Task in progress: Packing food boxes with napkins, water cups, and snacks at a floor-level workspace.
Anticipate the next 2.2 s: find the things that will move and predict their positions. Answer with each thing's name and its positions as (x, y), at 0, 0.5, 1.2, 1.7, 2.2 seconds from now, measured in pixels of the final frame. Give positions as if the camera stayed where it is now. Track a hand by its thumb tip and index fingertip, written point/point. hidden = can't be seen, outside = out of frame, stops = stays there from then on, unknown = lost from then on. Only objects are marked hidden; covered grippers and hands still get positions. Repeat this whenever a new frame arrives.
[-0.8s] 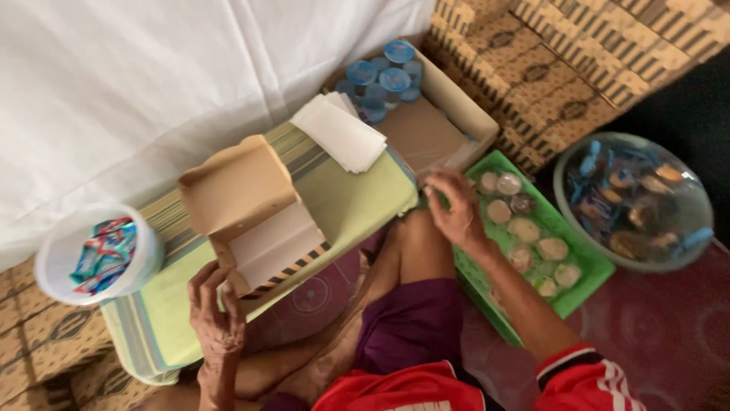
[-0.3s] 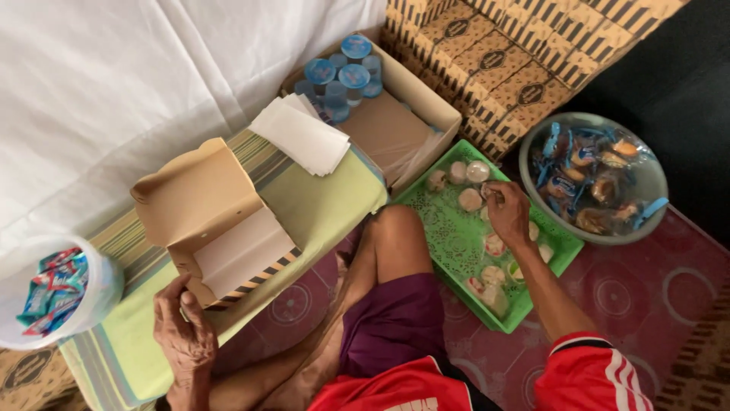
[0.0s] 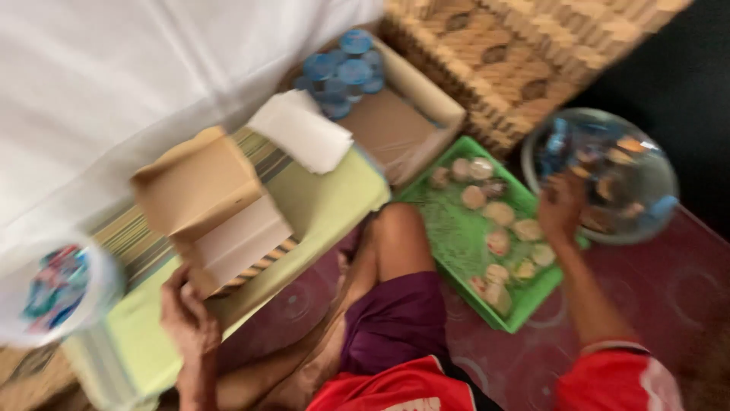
left hand: (187, 288)/(188, 268) (200, 281)/(180, 262) (192, 284)/(176, 266) (193, 282)/(180, 268) (198, 277)/(181, 262)
right hand: (548, 189)/(550, 178) (435, 177)/(438, 170) (391, 120)/(388, 102) (356, 86)/(351, 63) (365, 93)/(364, 60)

